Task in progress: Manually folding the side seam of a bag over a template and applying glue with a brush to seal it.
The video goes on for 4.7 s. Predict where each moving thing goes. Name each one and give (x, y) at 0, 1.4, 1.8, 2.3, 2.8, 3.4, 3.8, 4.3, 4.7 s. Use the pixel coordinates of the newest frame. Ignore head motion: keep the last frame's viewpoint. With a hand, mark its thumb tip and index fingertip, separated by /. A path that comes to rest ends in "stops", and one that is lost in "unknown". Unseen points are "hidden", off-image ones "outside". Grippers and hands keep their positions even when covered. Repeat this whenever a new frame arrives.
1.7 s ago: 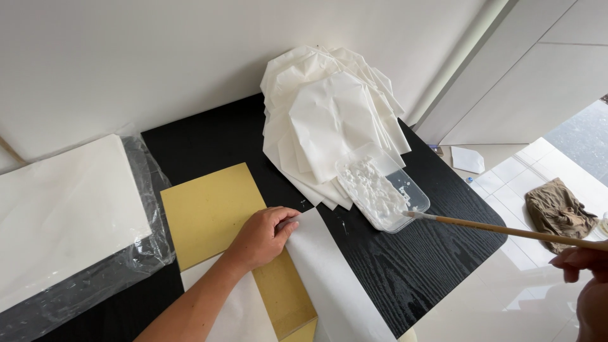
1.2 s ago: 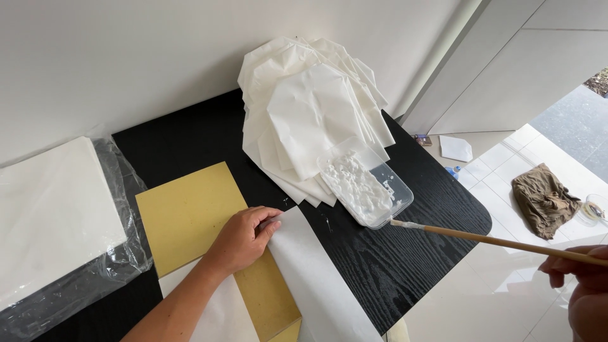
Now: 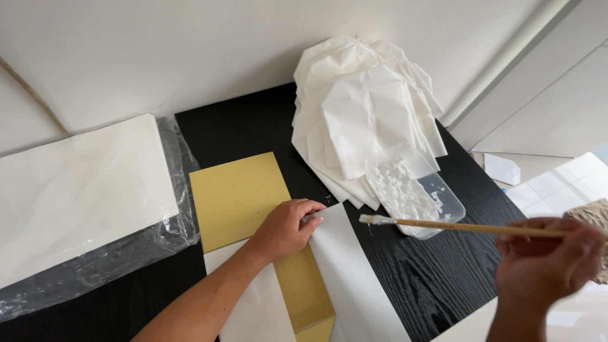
long wooden glue brush: (489, 229) (433, 161) (436, 163) (437, 163) (438, 163) (435, 161) (434, 161) (427, 167) (426, 167)
partly folded white paper sheet: (350, 288) (344, 276) stops
right hand: (577, 227)/(547, 230) (450, 136)/(457, 142) (453, 138)/(460, 143) (456, 137)/(460, 142) (458, 137)/(460, 143) (455, 136)/(459, 143) (455, 135)/(459, 142) (448, 138)/(451, 145) (446, 139)/(450, 146)

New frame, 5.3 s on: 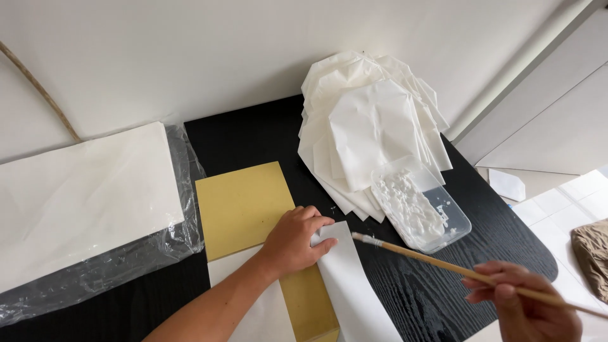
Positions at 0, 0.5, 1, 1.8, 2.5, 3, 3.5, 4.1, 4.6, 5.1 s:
long wooden glue brush: (480, 277) (452, 288) (450, 293) (459, 312) (450, 299) (434, 274) (434, 268) (431, 271) (432, 269) (448, 281)
right hand: (499, 285)/(490, 278) (455, 295)/(455, 295) (451, 300)/(448, 296) (459, 317)/(453, 312) (453, 306)/(446, 301) (439, 283)/(434, 279) (435, 276)/(434, 271) (431, 278)/(428, 273) (433, 276)/(432, 272) (447, 289)/(444, 284)

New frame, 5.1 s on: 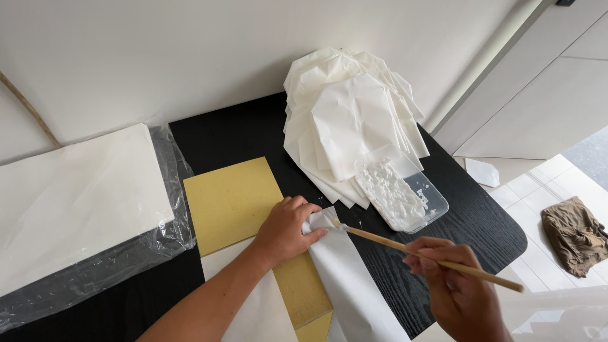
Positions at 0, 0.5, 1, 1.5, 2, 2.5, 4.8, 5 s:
long wooden glue brush: (428, 256) (445, 277) (442, 271) (458, 293) (472, 301) (479, 310) outside outside
left hand: (326, 232)/(320, 210) (325, 231)/(325, 202) (325, 231)/(328, 206) (324, 230)/(320, 195) stops
right hand: (428, 262)/(424, 258) (445, 282)/(445, 280) (443, 277)/(437, 273) (455, 292)/(449, 291) (465, 302)/(458, 299) (471, 310)/(465, 309) outside outside

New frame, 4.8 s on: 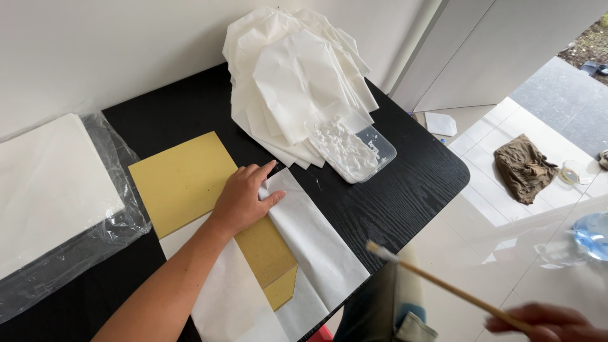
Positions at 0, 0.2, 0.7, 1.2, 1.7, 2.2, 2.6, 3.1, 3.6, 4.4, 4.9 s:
long wooden glue brush: (485, 307) (451, 271) (418, 265) (411, 248) (410, 255) (409, 247) (413, 239) (416, 238) (416, 245) (443, 279) (453, 285)
right hand: (535, 326)/(516, 326) (467, 289)/(468, 282) (418, 274)/(419, 270) (418, 258)/(420, 260) (420, 268)/(421, 270) (409, 253)/(416, 260) (413, 246)/(416, 246) (417, 242)/(421, 245) (412, 247)/(416, 252) (470, 305)/(457, 292) (479, 309)/(465, 300)

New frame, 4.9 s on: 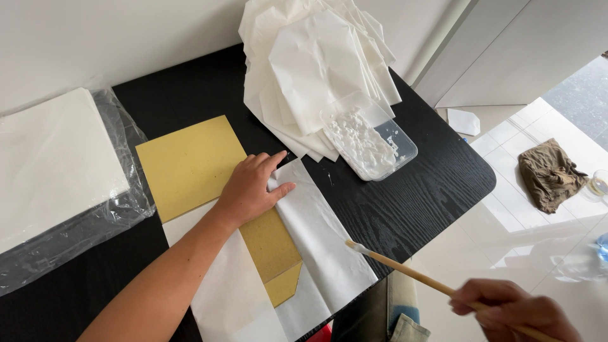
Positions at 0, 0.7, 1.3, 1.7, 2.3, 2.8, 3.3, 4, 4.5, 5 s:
long wooden glue brush: (470, 301) (518, 203) (476, 154) (484, 174) (482, 291) (490, 302) (495, 300) (508, 323) (493, 296) (491, 293)
right hand: (499, 331)/(483, 320) (565, 202)/(557, 212) (493, 148)/(509, 145) (530, 170)/(541, 162) (516, 292)/(535, 288) (524, 312)/(550, 314) (521, 310)/(548, 313) (563, 331)/outside (548, 312)/(558, 318) (515, 296)/(541, 304)

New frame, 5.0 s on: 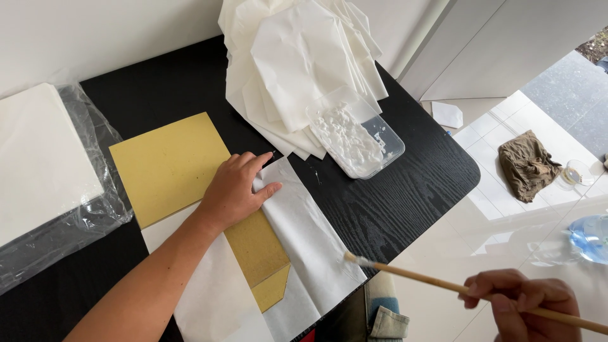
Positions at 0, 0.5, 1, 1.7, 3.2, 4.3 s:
long wooden glue brush: (480, 294) (477, 290) (468, 273) (433, 248) (469, 195) (391, 183)
left hand: (280, 185)/(272, 154) (279, 186)/(272, 154) (279, 185)/(272, 154) (280, 186)/(271, 154) (264, 174)/(271, 157) (251, 171)/(266, 151)
right hand: (503, 297)/(528, 305) (494, 291)/(517, 298) (479, 274)/(502, 278) (436, 247)/(455, 254) (462, 189)/(478, 197) (378, 281)/(377, 268)

